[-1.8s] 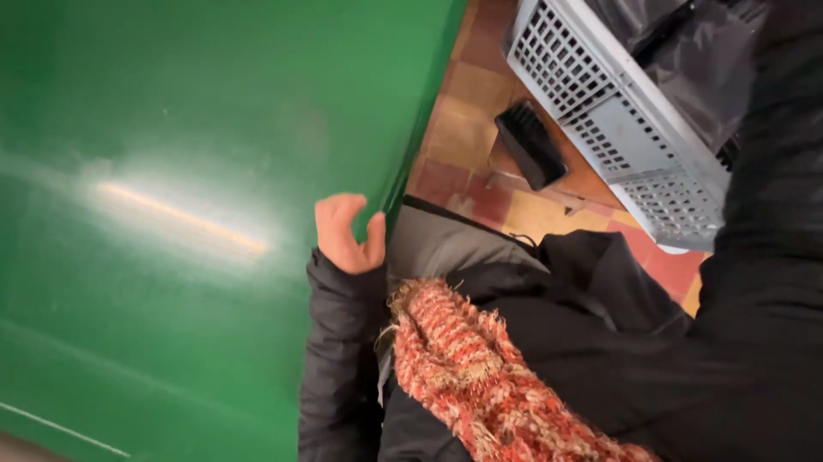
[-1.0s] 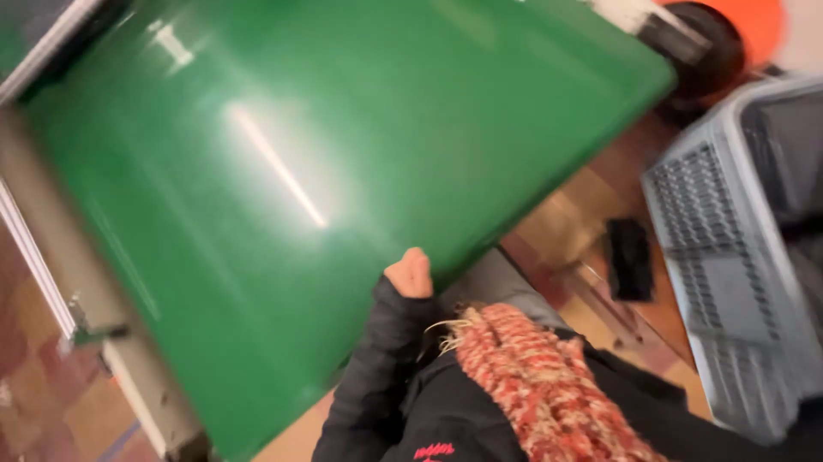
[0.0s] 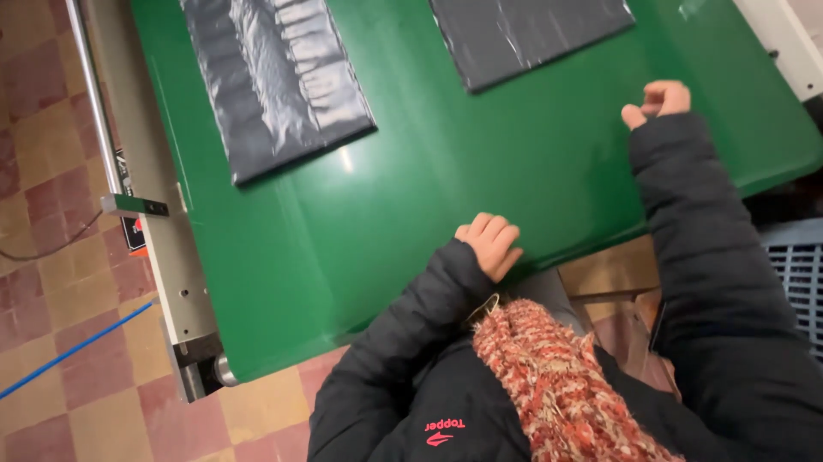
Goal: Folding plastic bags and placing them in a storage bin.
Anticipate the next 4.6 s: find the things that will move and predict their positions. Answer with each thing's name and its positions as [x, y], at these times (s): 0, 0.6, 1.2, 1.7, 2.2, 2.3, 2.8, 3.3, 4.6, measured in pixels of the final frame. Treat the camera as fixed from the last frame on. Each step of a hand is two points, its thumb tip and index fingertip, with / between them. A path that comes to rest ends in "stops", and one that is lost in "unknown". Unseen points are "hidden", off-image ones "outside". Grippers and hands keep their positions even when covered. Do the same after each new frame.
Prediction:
dark gray plastic bag: [530, 28] [546, 77] [545, 129] [528, 137] [533, 134] [531, 134] [533, 168] [559, 162] [531, 199]
dark gray plastic bag: [280, 77] [280, 77] [280, 77] [280, 77] [280, 77] [280, 77] [280, 77] [280, 77] [276, 187]
left hand: [517, 251]/[514, 233] [550, 199]/[536, 154] [471, 240]/[471, 230] [437, 99]/[416, 81] [482, 119]/[462, 90] [495, 128]/[490, 110] [431, 181]/[433, 164] [510, 221]/[503, 218] [356, 232]/[352, 215]
right hand: [628, 112]/[647, 93] [633, 86]/[676, 59] [682, 245]/[670, 199] [589, 73]/[610, 61] [580, 70]/[593, 44] [584, 81]/[594, 63] [619, 192]/[613, 183] [526, 240]/[514, 223] [384, 221]/[372, 205]

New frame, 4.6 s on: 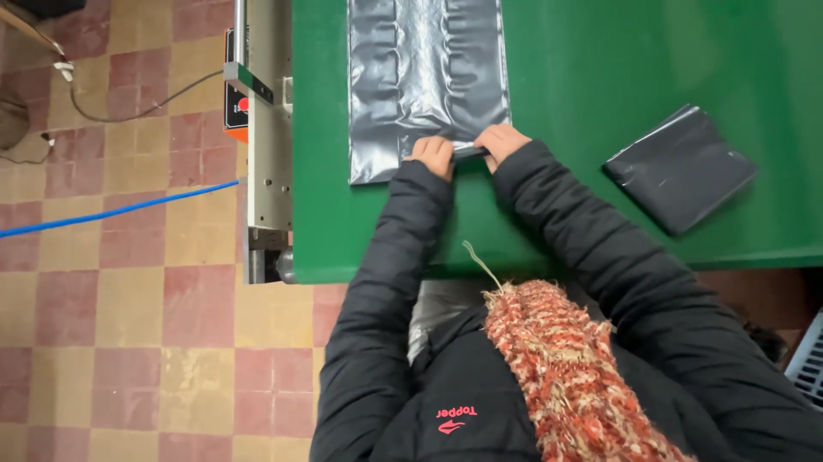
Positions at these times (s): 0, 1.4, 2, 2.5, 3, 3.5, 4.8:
dark gray plastic bag: [680, 169] [680, 169] [680, 169] [680, 169] [680, 169] [696, 115] hidden
dark gray plastic bag: [428, 80] [498, 88] [479, 127] [493, 143] [496, 128] [630, 110] hidden
left hand: [446, 164]/[449, 145] [423, 62]/[456, 75] [421, 180]/[418, 150] [455, 160]/[453, 174] [468, 118]/[453, 103] [581, 87]/[582, 61] [744, 182]/[771, 159]
right hand: [485, 158]/[479, 138] [541, 36]/[546, 21] [540, 160]/[534, 152] [471, 211]/[460, 195] [495, 165]/[498, 152] [637, 128]/[706, 90] unknown

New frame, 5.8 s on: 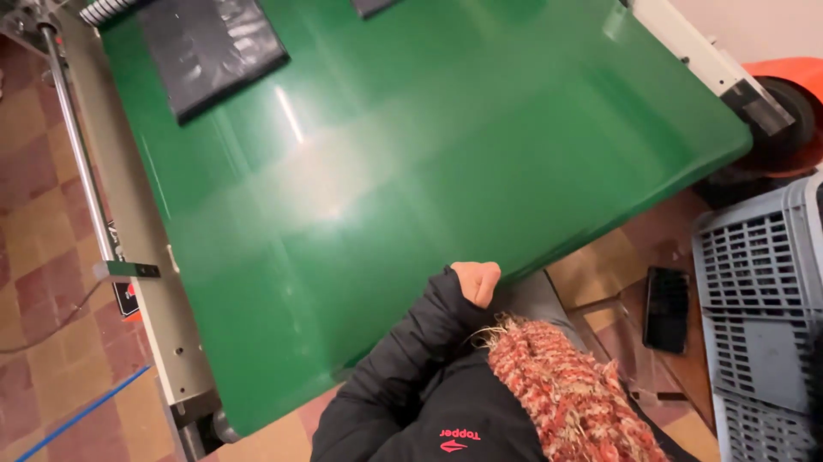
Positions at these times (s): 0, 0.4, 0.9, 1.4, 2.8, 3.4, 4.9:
dark gray plastic bag: [375, 6] [375, 6] [496, 140] [509, 151] [504, 196] [513, 212] [557, 241]
dark gray plastic bag: [212, 51] [212, 51] [212, 51] [212, 51] [212, 51] [212, 51] [291, 235]
left hand: [493, 274]/[487, 281] [517, 292]/[498, 290] [521, 269]/[508, 227] [515, 229]/[497, 214] [457, 181]/[470, 181] [456, 260]/[442, 230] [368, 304]/[358, 280]
right hand: [782, 252]/[786, 244] [575, 180]/[584, 169] [577, 135]/[608, 113] [590, 136]/[602, 109] [539, 145]/[548, 132] [584, 241]/[574, 233] [375, 304]/[363, 257]

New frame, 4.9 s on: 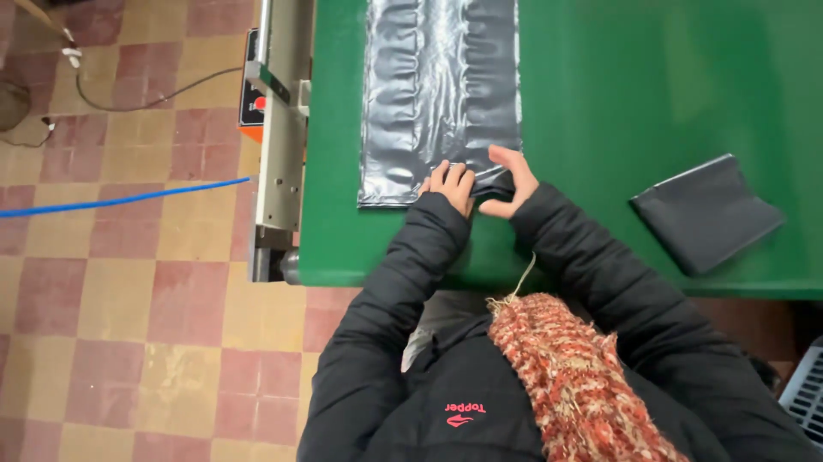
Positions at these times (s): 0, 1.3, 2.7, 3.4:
dark gray plastic bag: [705, 214] [705, 214] [705, 214] [712, 154]
dark gray plastic bag: [441, 92] [524, 97] [545, 148] [711, 144]
left hand: [470, 202]/[470, 173] [487, 41]/[466, 22] [513, 136]/[491, 134] [675, 117]/[658, 99]
right hand: [485, 204]/[494, 150] [573, 53]/[588, 27] [551, 172]/[556, 165] [729, 161]/[797, 134]

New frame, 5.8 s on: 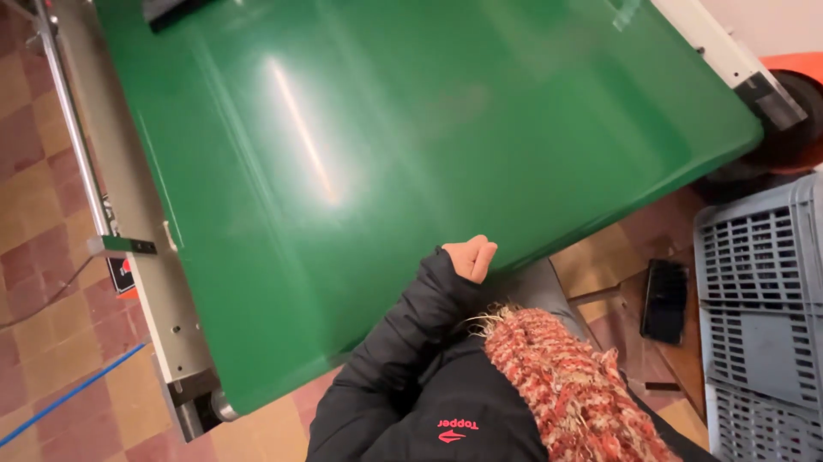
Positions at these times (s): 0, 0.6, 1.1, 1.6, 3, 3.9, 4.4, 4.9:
dark gray plastic bag: hidden [522, 16] [522, 16] [542, 31] [535, 73] [534, 121] [553, 134] [530, 186]
dark gray plastic bag: [174, 10] [174, 10] [174, 10] [174, 10] [174, 10] [174, 10] [174, 10] [294, 161]
left hand: [495, 246]/[481, 257] [516, 265]/[503, 264] [540, 217]/[531, 177] [548, 165]/[526, 147] [517, 117]/[511, 103] [471, 190]/[468, 185] [502, 135]/[491, 145] [405, 224]/[374, 191]
right hand: [761, 228]/[756, 222] [583, 172]/[586, 162] [619, 120]/[667, 98] [635, 61]/[651, 38] [579, 58]/[595, 38] [509, 192]/[498, 171] [561, 178]/[555, 159] [475, 211]/[475, 182]

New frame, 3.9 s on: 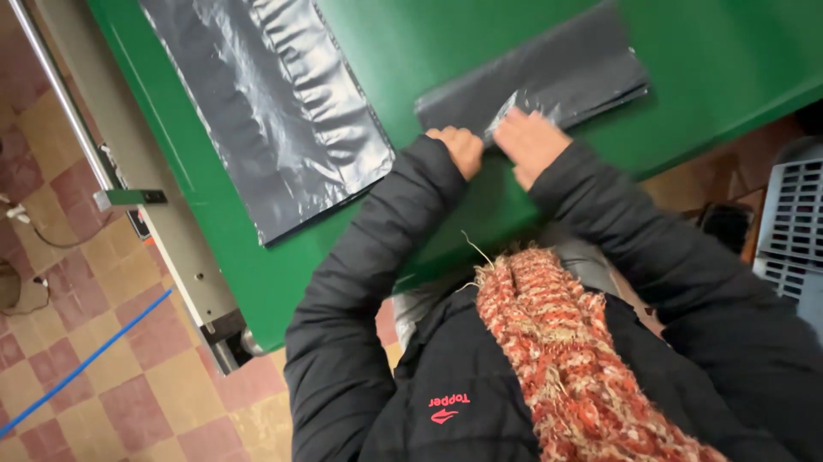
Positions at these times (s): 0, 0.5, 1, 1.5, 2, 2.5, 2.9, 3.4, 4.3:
dark gray plastic bag: [538, 87] [564, 91] [540, 158] stops
dark gray plastic bag: [270, 105] [270, 105] [257, 173] [278, 209] [241, 289] [336, 199] [348, 176] [327, 195] [390, 159]
left hand: [475, 158]/[471, 152] [505, 88]/[494, 100] [405, 208]/[366, 176] [360, 224]/[358, 215] [317, 299]/[310, 297] [258, 178]/[258, 181] [279, 153]/[272, 152] [273, 180]/[324, 163] [369, 155]/[378, 174]
right hand: [518, 159]/[503, 137] [579, 131]/[572, 108] [481, 185]/[478, 150] [389, 216]/[374, 198] [375, 275]/[357, 265] [420, 115]/[422, 100] [377, 99]/[372, 69] [382, 132]/[374, 126] [421, 205]/[410, 192]

